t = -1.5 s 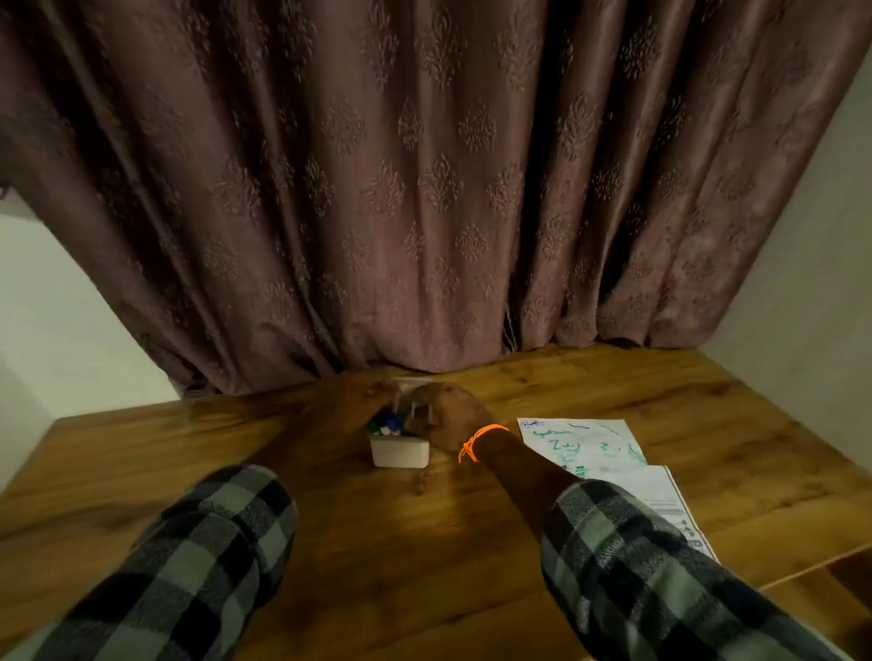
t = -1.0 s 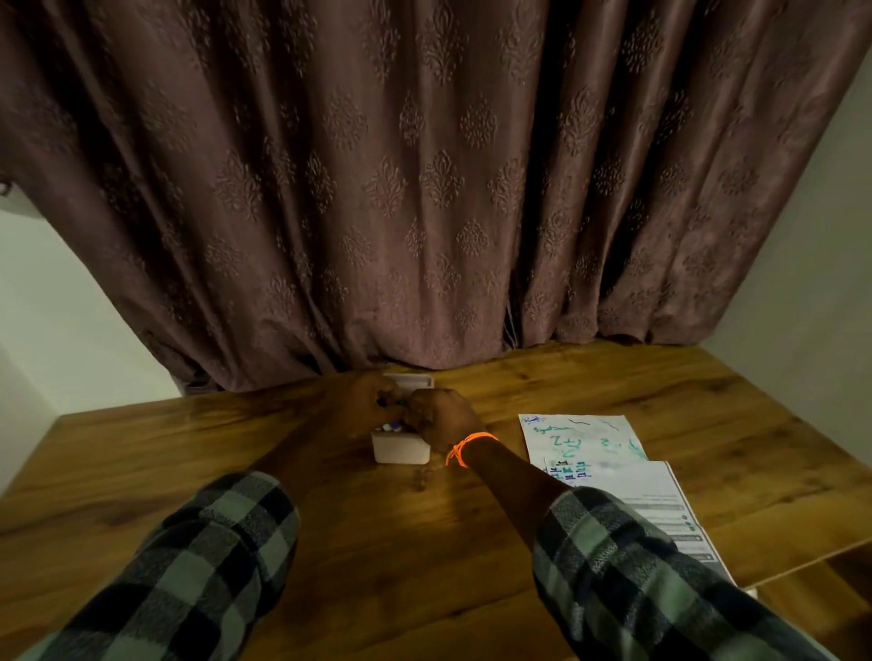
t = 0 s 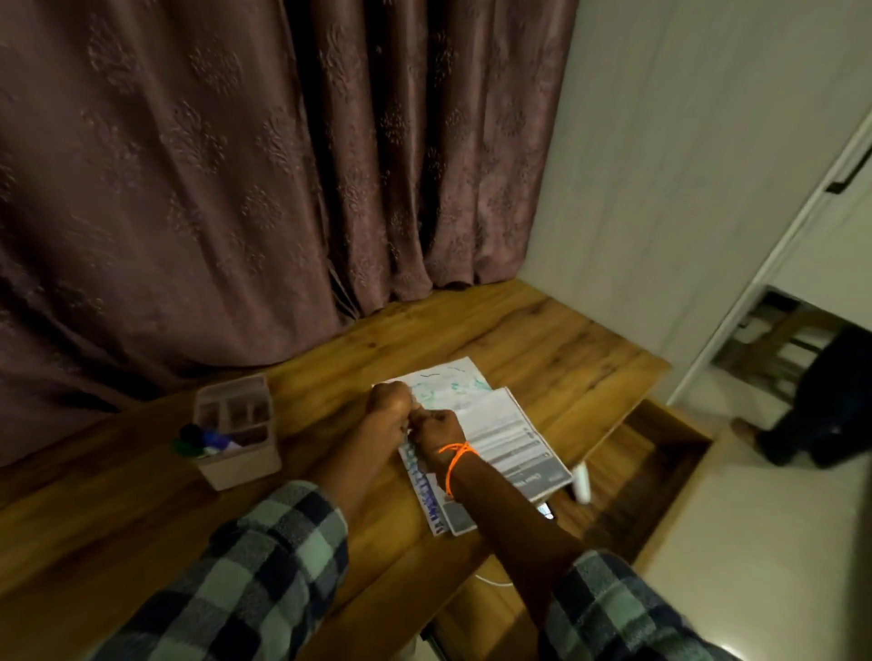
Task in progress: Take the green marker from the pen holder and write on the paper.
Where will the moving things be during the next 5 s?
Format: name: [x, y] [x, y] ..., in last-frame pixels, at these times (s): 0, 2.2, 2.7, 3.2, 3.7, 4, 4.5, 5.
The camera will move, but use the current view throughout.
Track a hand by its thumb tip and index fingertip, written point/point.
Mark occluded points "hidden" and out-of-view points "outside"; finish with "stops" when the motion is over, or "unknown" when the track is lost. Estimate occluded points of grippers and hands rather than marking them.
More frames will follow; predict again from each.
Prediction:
dark-barreled green marker: hidden hidden hidden [476, 414] [477, 415] [478, 413] [512, 406] [479, 427]
slim green marker cap: hidden [408, 452] [408, 453] [407, 452] [407, 453] [407, 453] [407, 451] [400, 429]
left hand: [405, 393]/[414, 398] [415, 440]/[416, 435] [417, 441]/[415, 436] [416, 440]/[416, 436] [417, 441]/[416, 436] [418, 441]/[416, 435] [417, 442]/[418, 434] [400, 409]/[400, 406]

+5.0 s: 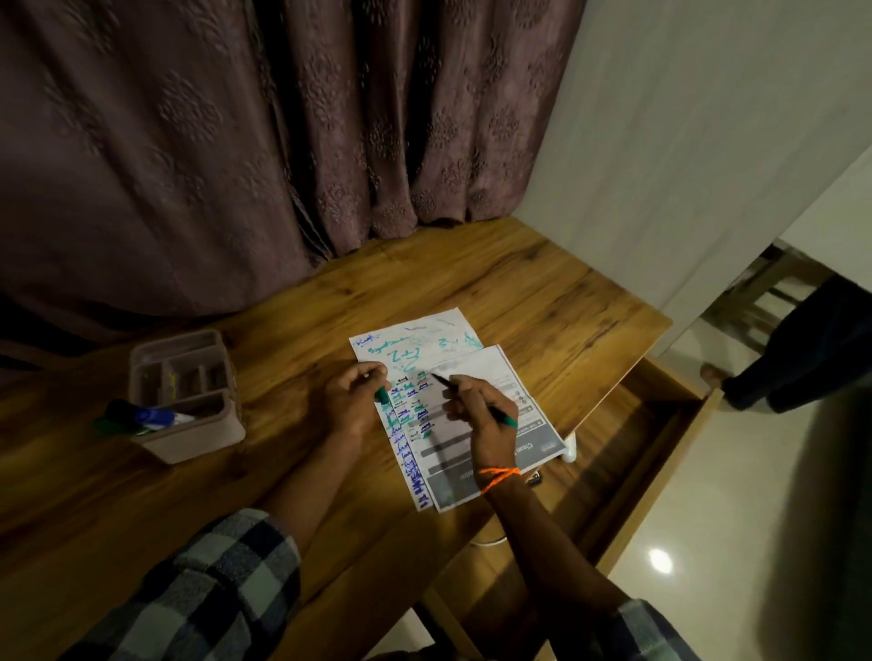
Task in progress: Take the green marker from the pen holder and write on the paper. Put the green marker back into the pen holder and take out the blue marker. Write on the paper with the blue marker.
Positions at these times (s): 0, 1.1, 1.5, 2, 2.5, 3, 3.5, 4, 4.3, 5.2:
dark-barreled green marker: [476, 401] [426, 400] [360, 372] [176, 260] [148, 320] [129, 354] stops
slim green marker cap: [383, 395] [392, 377] [304, 324] [162, 239] [132, 303] [115, 343] stops
white-barreled blue marker: [166, 418] [166, 418] [166, 418] [166, 418] [166, 418] [166, 418] [166, 413] [171, 365] [294, 298] [478, 387]
blue marker cap: [154, 417] [154, 417] [154, 417] [154, 417] [154, 417] [154, 417] [154, 417] [158, 320] [283, 279] [384, 387]
left hand: [383, 373]/[382, 368] [393, 361]/[394, 363] [335, 319]/[336, 318] [164, 257]/[156, 232] [129, 322]/[124, 297] [99, 336]/[93, 332] [149, 396]/[140, 387] [175, 329]/[163, 307] [277, 260]/[281, 262] [393, 377]/[388, 382]
right hand: [464, 384]/[449, 382] [418, 388]/[397, 384] [333, 387]/[331, 347] [202, 288]/[175, 277] [146, 333]/[145, 325] [190, 345]/[159, 344] [179, 428]/[166, 407] [187, 338]/[176, 319] [294, 291]/[290, 312] [475, 373]/[466, 356]

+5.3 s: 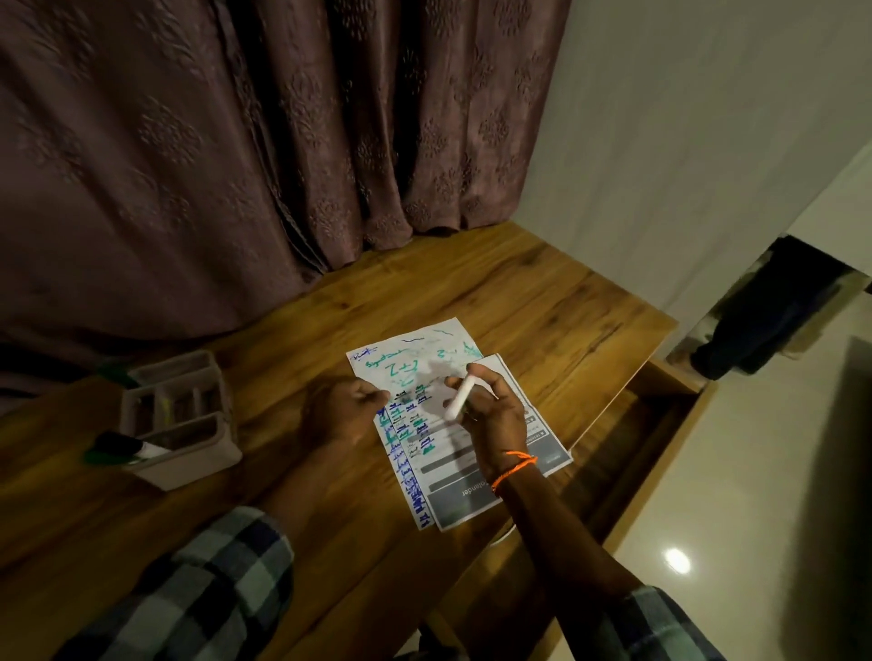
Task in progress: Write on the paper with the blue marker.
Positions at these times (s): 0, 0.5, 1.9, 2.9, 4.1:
white-barreled blue marker: [461, 397] [473, 393] [463, 394] [489, 391] [420, 401]
left hand: [390, 397]/[379, 404] [414, 426]/[382, 383] [410, 417]/[384, 384] [410, 418]/[383, 383] [350, 372]/[350, 373]
right hand: [466, 391]/[463, 371] [456, 373]/[442, 376] [448, 384]/[444, 388] [470, 379]/[465, 381] [407, 384]/[395, 385]

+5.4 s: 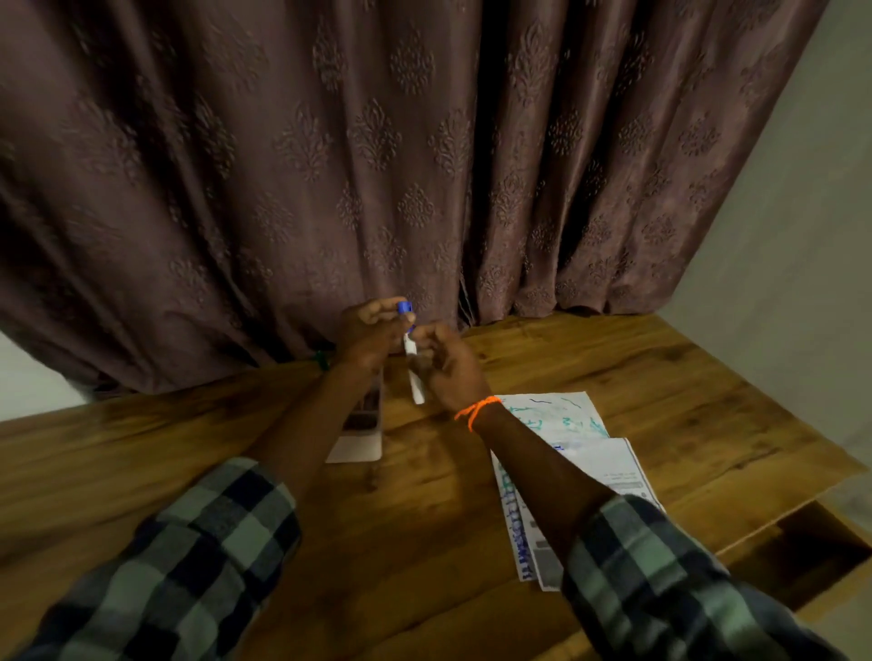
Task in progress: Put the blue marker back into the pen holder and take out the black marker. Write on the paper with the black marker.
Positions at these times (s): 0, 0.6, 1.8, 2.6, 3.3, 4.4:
white-barreled blue marker: [413, 360] [340, 352] hidden [334, 369] stops
blue marker cap: [406, 311] [340, 330] hidden [328, 358] stops
white-barreled black marker: [328, 421] [328, 421] [348, 405] [468, 462] [569, 509] [586, 477]
black marker cap: [319, 410] [319, 410] [340, 377] hidden hidden hidden
left hand: [410, 322]/[405, 307] [339, 344]/[340, 323] [343, 371]/[346, 357] [524, 405]/[533, 417] [497, 433]/[481, 441] [513, 470]/[489, 425]
right hand: [418, 369]/[413, 345] [353, 348]/[343, 338] [334, 388]/[346, 378] [527, 428]/[520, 455] [580, 483]/[570, 473] [571, 462]/[569, 467]

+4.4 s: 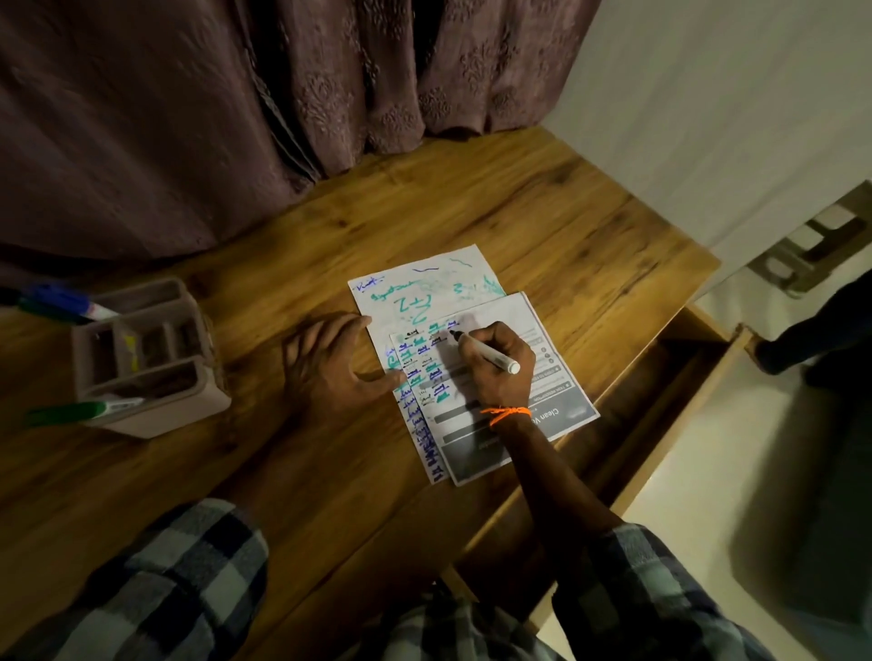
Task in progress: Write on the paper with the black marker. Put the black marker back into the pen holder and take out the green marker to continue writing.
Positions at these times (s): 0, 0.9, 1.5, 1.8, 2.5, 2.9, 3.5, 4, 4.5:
white-barreled black marker: [486, 352] [487, 350] [479, 356] [515, 346] [517, 350] [431, 329] [415, 336] [373, 316] [144, 251]
black marker cap: hidden hidden hidden hidden [339, 344] [355, 290] [355, 289] [333, 291] [77, 186]
left hand: [405, 370]/[366, 320] [405, 371]/[367, 324] [404, 371]/[367, 324] [403, 373]/[368, 326] [348, 335]/[347, 339] [349, 284]/[349, 281] [341, 281]/[342, 280] [313, 280]/[322, 285] [45, 182]/[39, 151]
right hand: [469, 342]/[467, 348] [470, 339]/[468, 346] [463, 342]/[465, 350] [494, 333]/[490, 337] [491, 335]/[487, 339] [436, 320]/[407, 315] [413, 330]/[386, 316] [374, 314]/[341, 314] [153, 285]/[132, 258]

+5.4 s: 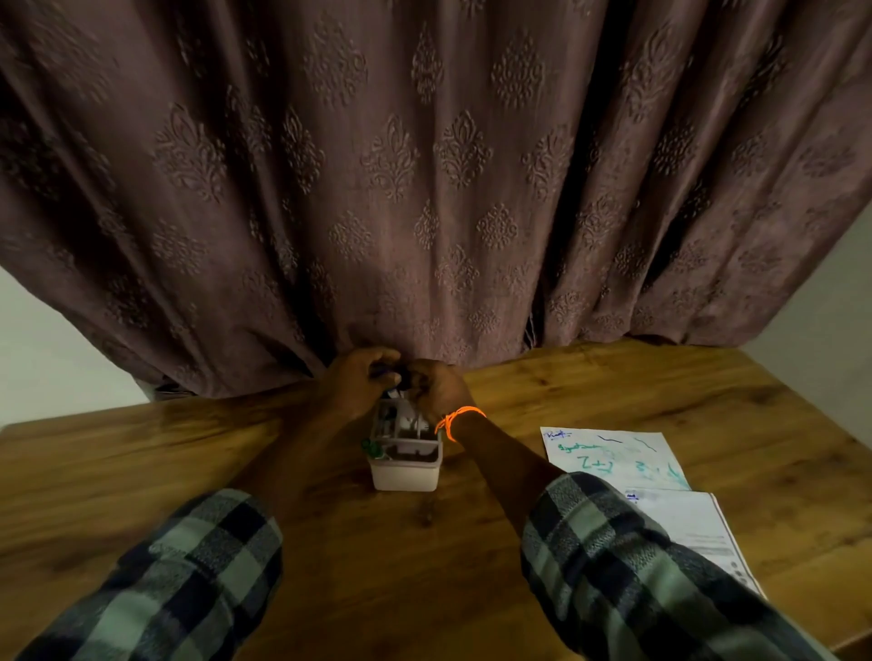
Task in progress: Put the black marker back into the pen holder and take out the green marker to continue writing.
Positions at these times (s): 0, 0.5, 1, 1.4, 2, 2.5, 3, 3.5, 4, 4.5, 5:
white-barreled green marker: [380, 454] [380, 454] [389, 444] [541, 428] [623, 515] [669, 546] [671, 545] [667, 544] [668, 543] [656, 546] [709, 548]
wide green marker cap: [372, 447] [372, 447] [389, 427] [538, 412] [614, 489] [563, 488] [560, 504] [561, 503] [562, 503] [560, 503] [558, 497]
left hand: [396, 379]/[397, 358] [396, 436]/[384, 419] [389, 415]/[396, 404] [546, 397]/[556, 407] [603, 457]/[615, 473] [593, 492]/[590, 500] [588, 497]/[579, 495] [590, 497]/[577, 495] [591, 497]/[580, 495] [590, 495]/[579, 495] [587, 496]/[585, 502]
right hand: [418, 380]/[405, 372] [423, 426]/[407, 414] [393, 434]/[388, 416] [547, 432]/[537, 450] [639, 515]/[628, 540] [674, 531]/[673, 507] [656, 521]/[655, 518] [651, 524]/[650, 523] [655, 522]/[653, 524] [646, 520]/[647, 526] [690, 513]/[686, 522]

